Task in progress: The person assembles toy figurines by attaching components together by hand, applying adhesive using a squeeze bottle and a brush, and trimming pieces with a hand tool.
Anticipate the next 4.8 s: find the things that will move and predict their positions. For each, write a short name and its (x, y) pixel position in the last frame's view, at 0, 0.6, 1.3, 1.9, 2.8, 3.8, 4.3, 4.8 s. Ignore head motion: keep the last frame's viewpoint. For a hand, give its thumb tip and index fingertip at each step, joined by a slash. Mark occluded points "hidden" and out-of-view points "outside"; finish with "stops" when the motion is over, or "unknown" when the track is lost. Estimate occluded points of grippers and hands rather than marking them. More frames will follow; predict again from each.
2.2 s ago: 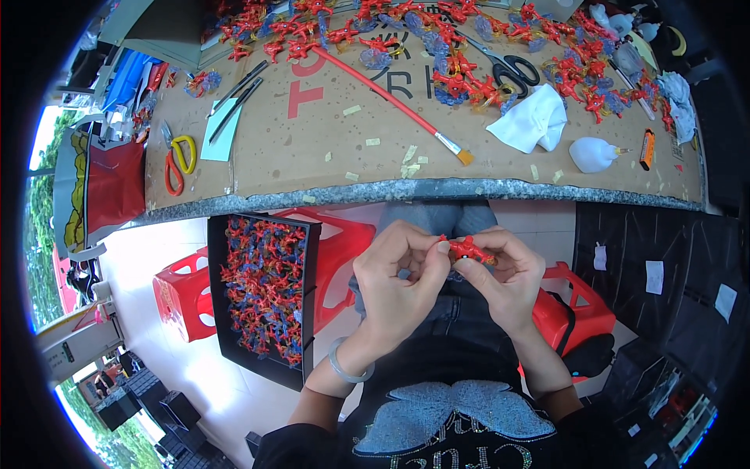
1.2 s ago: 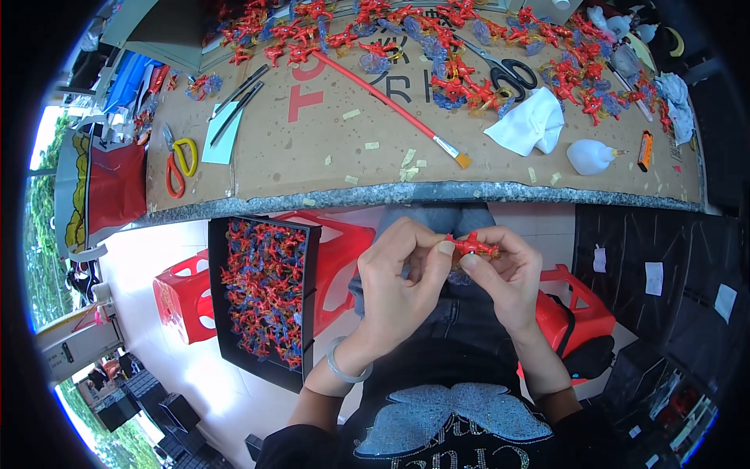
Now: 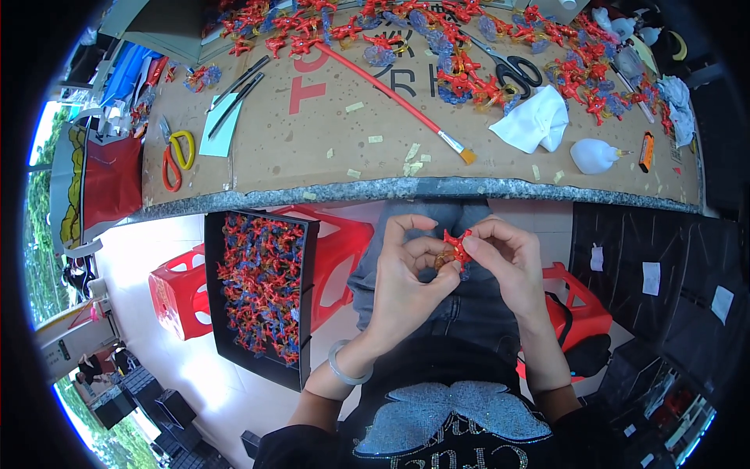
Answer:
red toy figurine with blue base: (456, 250) (457, 253) (458, 247) (450, 244) (445, 246) (445, 248) (442, 238) (442, 238)
white squeeze glue bottle: (594, 156) (594, 156) (594, 156) (596, 172) (518, 261) (517, 280) (521, 272) (577, 232)
left hand: (455, 266)/(433, 226) (453, 270)/(430, 232) (448, 257)/(456, 231) (442, 254)/(448, 227) (438, 261)/(443, 228) (437, 261)/(449, 233) (435, 256)/(437, 210) (434, 253)/(434, 210)
right hand: (469, 244)/(464, 242) (468, 237)/(460, 243) (568, 199)/(586, 181) (580, 174)/(595, 148) (512, 274)/(516, 249) (497, 293)/(516, 259) (502, 285)/(522, 250) (574, 252)/(576, 203)

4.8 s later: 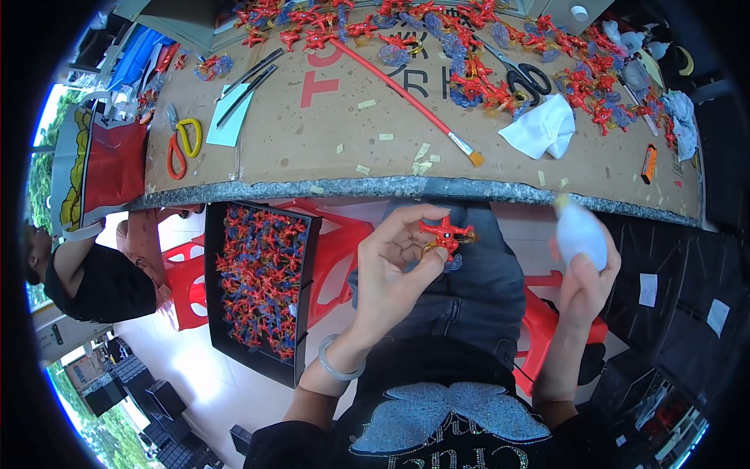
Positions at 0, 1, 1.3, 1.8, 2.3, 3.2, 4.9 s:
red toy figurine with blue base: (448, 238) (453, 234) (446, 235) (441, 239) (443, 230) (468, 241) (472, 244)
white squeeze glue bottle: (580, 236) (607, 160) stops
white wiping cloth: (541, 128) (541, 128) (562, 139) (465, 234) (527, 207) (551, 102) (551, 102)
left hand: (439, 252)/(441, 210) (444, 252)/(447, 209) (441, 250)/(442, 207) (458, 254)/(453, 214) (439, 244)/(436, 203) (461, 255)/(461, 213) (467, 259)/(470, 217)
right hand: (575, 257)/(579, 210) (545, 163)/(565, 135) (565, 156)/(572, 143) (465, 247)/(473, 232) (559, 191)/(567, 177) (477, 261)/(475, 227) (479, 260)/(480, 234)

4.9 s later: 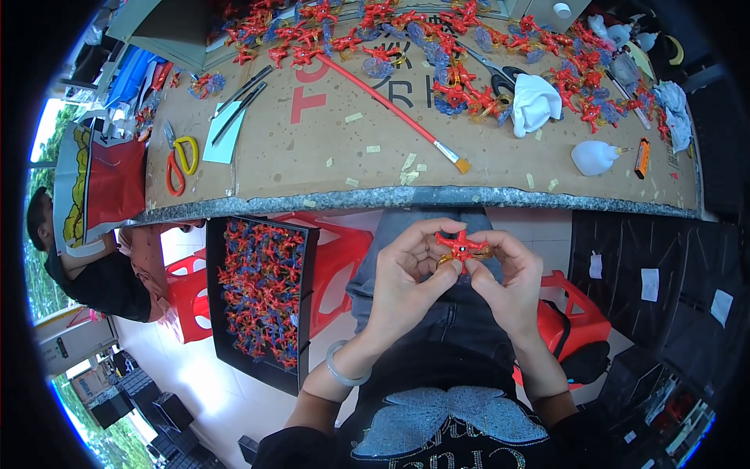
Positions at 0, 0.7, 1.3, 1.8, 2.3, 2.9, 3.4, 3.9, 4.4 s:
red toy figurine with blue base: (462, 250) (455, 256) (458, 246) (457, 244) (259, 274) hidden hidden hidden hidden
left hand: (456, 265)/(458, 223) (449, 268)/(442, 220) (445, 256)/(440, 219) (441, 254)/(428, 216) (280, 273)/(246, 259) (245, 108)/(226, 79) outside outside (397, 186)/(392, 203)
right hand: (470, 265)/(470, 240) (480, 244)/(471, 235) (481, 245)/(476, 237) (482, 244)/(479, 233) (500, 227)/(497, 221) (452, 252)/(457, 249) (439, 235)/(448, 243) (440, 274)/(457, 277) (486, 259)/(492, 232)

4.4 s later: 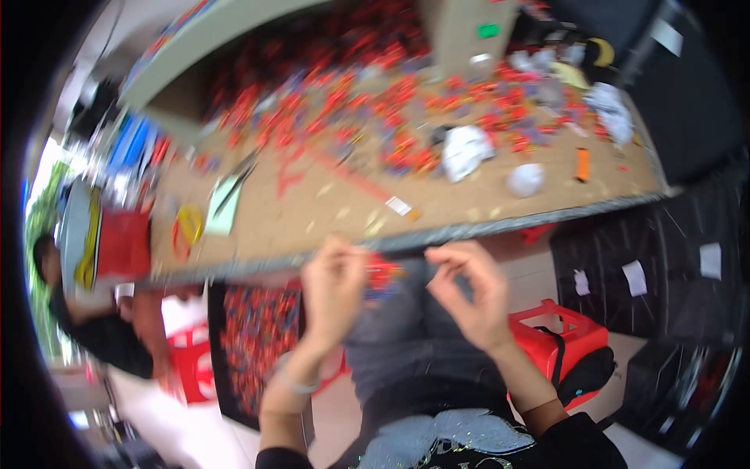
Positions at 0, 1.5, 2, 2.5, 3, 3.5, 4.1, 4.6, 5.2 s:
red toy figurine with blue base: (379, 277) (407, 306) (410, 305) (420, 314) (427, 311) (416, 302) (427, 334) (391, 293) (400, 302)
left hand: (354, 244)/(353, 258) (402, 313)/(397, 290) (405, 315)/(400, 289) (417, 326)/(392, 286) (404, 307)/(429, 301) (416, 314)/(402, 283) (413, 320)/(408, 305) (394, 297)/(387, 287) (402, 313)/(403, 287)
right hand: (433, 288)/(432, 265) (424, 294)/(421, 288) (427, 293)/(423, 286) (421, 296)/(423, 313) (435, 296)/(423, 300) (436, 292)/(426, 285) (422, 313)/(418, 311) (409, 310)/(416, 296) (417, 304)/(418, 298)

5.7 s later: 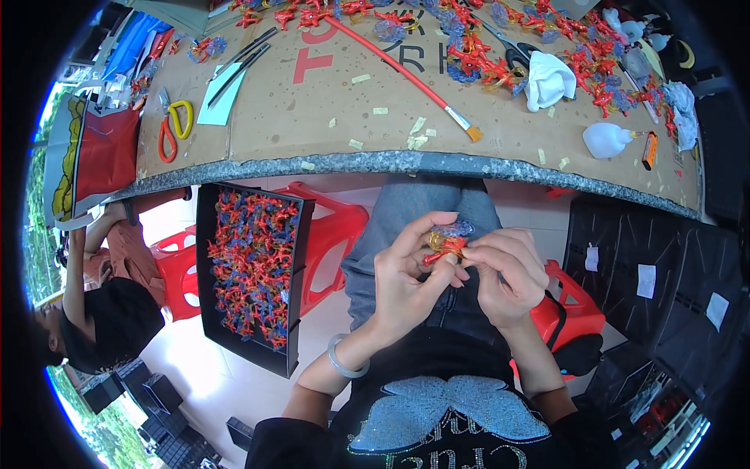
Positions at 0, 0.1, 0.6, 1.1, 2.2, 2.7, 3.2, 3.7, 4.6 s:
white squeeze glue bottle: (606, 140) (606, 140) (606, 140) (606, 140) (605, 139) (549, 249) (541, 250) (543, 258) (537, 266)
red toy figurine with blue base: (449, 243) (448, 246) (454, 248) (452, 245) (446, 233) (438, 223) (445, 226) stops
left hand: (451, 255)/(448, 214) (451, 258)/(449, 217) (449, 260)/(452, 218) (455, 264)/(450, 219) (442, 245)/(434, 221) (441, 238)/(426, 217) (443, 243)/(431, 222) (448, 246)/(436, 229) (447, 242)/(437, 228)
right hand: (473, 253)/(473, 249) (474, 257)/(475, 254) (462, 249)/(474, 242) (469, 237)/(472, 241) (587, 146)/(618, 138) (551, 267)/(544, 225) (530, 270)/(531, 234) (521, 272)/(538, 234) (507, 278)/(535, 243)

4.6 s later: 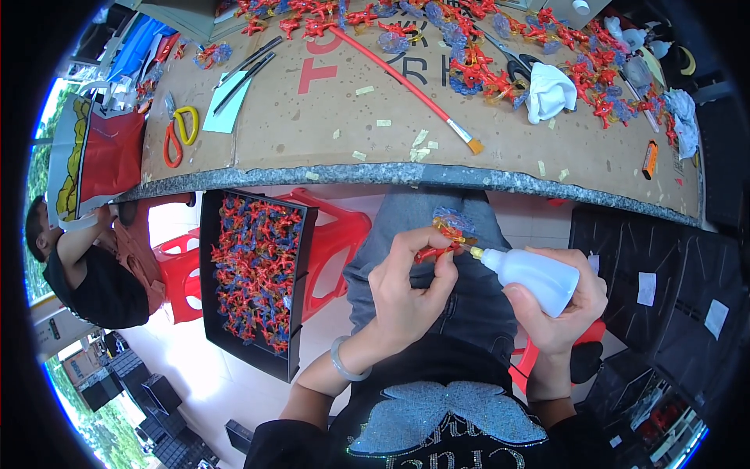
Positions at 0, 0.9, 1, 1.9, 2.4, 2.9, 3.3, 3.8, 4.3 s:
white squeeze glue bottle: (534, 278) (614, 174) (612, 166) (607, 159) stops
red toy figurine with blue base: (450, 234) (443, 232) (446, 229) (464, 235) (457, 229) (455, 227) (451, 222) stops
left hand: (448, 253)/(438, 239) (442, 245)/(417, 226) (445, 243)/(416, 222) (466, 248)/(461, 237) (458, 241)/(452, 232) (459, 239)/(453, 232) (453, 231)/(451, 225) stops
right hand: (506, 289)/(533, 255) (599, 175)/(609, 155) (597, 164)/(609, 147) (490, 245)/(495, 237) (477, 240)/(483, 231) (478, 235)/(478, 223) (475, 233)/(473, 221) (475, 229)/(473, 219) (479, 225)/(475, 216)

